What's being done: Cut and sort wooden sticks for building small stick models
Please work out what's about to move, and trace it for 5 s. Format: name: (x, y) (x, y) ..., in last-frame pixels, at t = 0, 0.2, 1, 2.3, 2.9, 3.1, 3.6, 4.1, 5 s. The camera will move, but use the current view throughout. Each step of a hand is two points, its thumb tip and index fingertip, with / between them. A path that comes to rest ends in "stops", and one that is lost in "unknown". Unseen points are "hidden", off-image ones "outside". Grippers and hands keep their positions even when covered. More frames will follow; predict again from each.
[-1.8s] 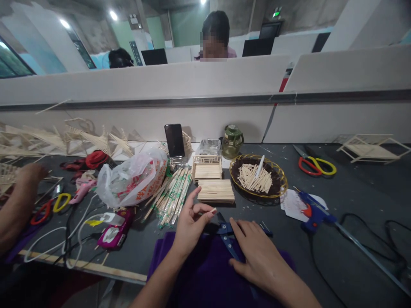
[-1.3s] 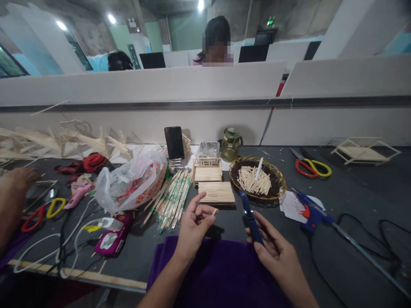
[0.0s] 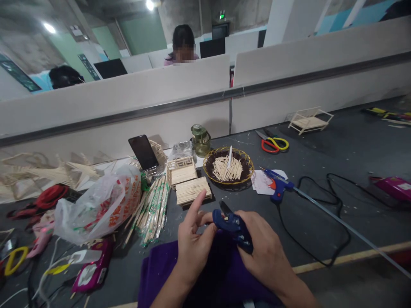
blue long-handled cutter: (234, 228) (234, 226) (262, 204) (231, 216) (231, 216) (232, 216) (255, 196) (232, 208) (242, 206)
short wooden stick: (213, 222) (213, 220) (222, 200) hidden hidden hidden (218, 198) (200, 202) (188, 191)
left hand: (218, 221)/(201, 192) (219, 221)/(202, 191) (223, 200)/(201, 178) (215, 209)/(198, 183) (219, 206)/(202, 182) (220, 205)/(204, 181) (215, 198)/(198, 181) (199, 202)/(187, 189) (182, 195)/(176, 184)
right hand: (241, 235)/(234, 217) (241, 235)/(233, 217) (249, 210)/(250, 208) (238, 226)/(233, 205) (238, 225)/(232, 207) (237, 223)/(233, 210) (249, 203)/(251, 191) (232, 215)/(237, 199) (197, 189)/(195, 193)

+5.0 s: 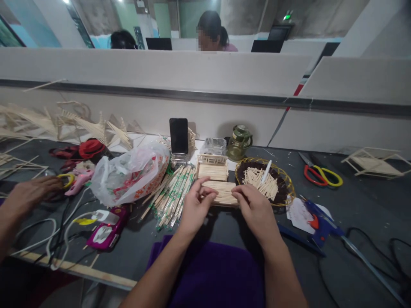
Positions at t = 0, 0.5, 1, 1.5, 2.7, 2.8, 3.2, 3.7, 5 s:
short wooden stick: (223, 192) (214, 192) (217, 191) stops
left hand: (218, 195)/(211, 179) (207, 196)/(202, 176) stops
right hand: (235, 194)/(230, 197) (222, 191)/(219, 192) (231, 192)/(225, 188) stops

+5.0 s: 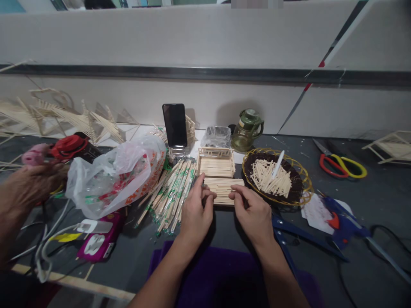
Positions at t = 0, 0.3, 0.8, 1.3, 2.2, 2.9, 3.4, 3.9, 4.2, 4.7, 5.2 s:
short wooden stick: (223, 192) (223, 192) (223, 192) (224, 192) (225, 193) (223, 194) (222, 194) (221, 197) (222, 200) stops
right hand: (237, 194)/(231, 187) (240, 193)/(234, 186) (242, 193)/(236, 186) (250, 188)/(248, 188) (243, 194)/(233, 188) (244, 196)/(233, 191) (241, 197)/(230, 196) (238, 200)/(229, 199) (236, 200)/(229, 199) (231, 200)/(230, 203) (234, 197)/(233, 202)

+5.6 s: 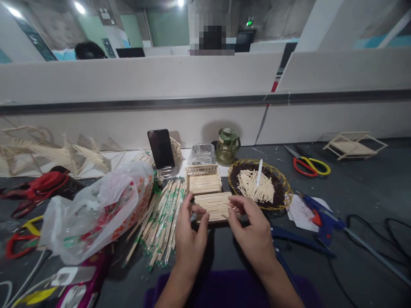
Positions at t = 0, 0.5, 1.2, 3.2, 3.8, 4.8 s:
short wooden stick: (231, 209) (237, 204) (236, 205) (258, 183) hidden hidden
left hand: (205, 213)/(192, 193) (195, 210)/(182, 192) (193, 214)/(186, 196) (191, 211)/(190, 197) (192, 211)/(192, 198) (180, 207)/(176, 193)
right hand: (233, 209)/(228, 201) (243, 204)/(240, 196) (237, 205)/(236, 194) (257, 186)/(263, 191) (264, 184)/(267, 188) (253, 165)/(251, 166)

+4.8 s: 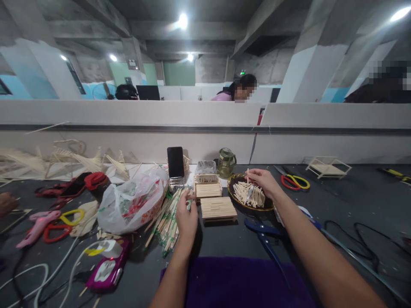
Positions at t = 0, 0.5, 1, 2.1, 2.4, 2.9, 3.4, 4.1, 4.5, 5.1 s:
white pen: (248, 179) (251, 184) (254, 189) stops
pair of wooden chopsticks: hidden hidden hidden hidden hidden (166, 209) (191, 218) (192, 224) (201, 222) (233, 215)
clear green-printed chopstick wrapper: hidden hidden hidden hidden hidden (166, 209) (191, 218) (192, 224) (197, 225) (196, 232)
left hand: (193, 201)/(190, 190) (175, 199)/(160, 192) (232, 247)/(219, 198) (188, 220)/(171, 204) (179, 215)/(170, 204) (166, 214)/(164, 203) (197, 225)/(184, 206) (198, 228)/(177, 211) (198, 230)/(176, 213) (182, 235)/(171, 217)
right hand: (247, 174)/(246, 176) (248, 175)/(244, 183) (220, 219)/(199, 208) (205, 266)/(198, 271) (204, 266)/(198, 271) (204, 268)/(198, 274) (199, 205)/(194, 199) (194, 221)/(190, 226) (206, 215)/(199, 215) (256, 196)/(251, 198)

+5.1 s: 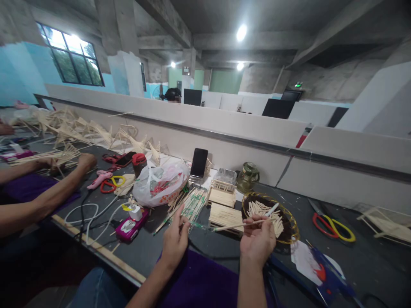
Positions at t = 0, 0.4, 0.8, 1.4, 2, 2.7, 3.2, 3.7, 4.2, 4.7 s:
pair of wooden chopsticks: (238, 225) (235, 239) (230, 234) (227, 235) (226, 232) (222, 235) (244, 236) (254, 238) (239, 231) (230, 233)
pair of wooden chopsticks: hidden hidden hidden hidden (214, 219) (211, 213) (230, 218) (236, 223) (238, 225) (231, 228)
clear green-printed chopstick wrapper: hidden hidden hidden hidden (210, 219) (204, 212) (213, 220) (212, 223) (212, 225) (184, 211)
left hand: (187, 222)/(182, 204) (177, 204)/(173, 190) (186, 205)/(181, 194) unknown
right hand: (266, 217)/(261, 217) (250, 210)/(245, 212) (237, 209)/(232, 210) (230, 209)/(225, 209) (215, 214)/(215, 212) (208, 216)/(209, 217) (242, 209)/(238, 211) (260, 214)/(256, 216) (234, 208)/(231, 210) (226, 208)/(223, 208)

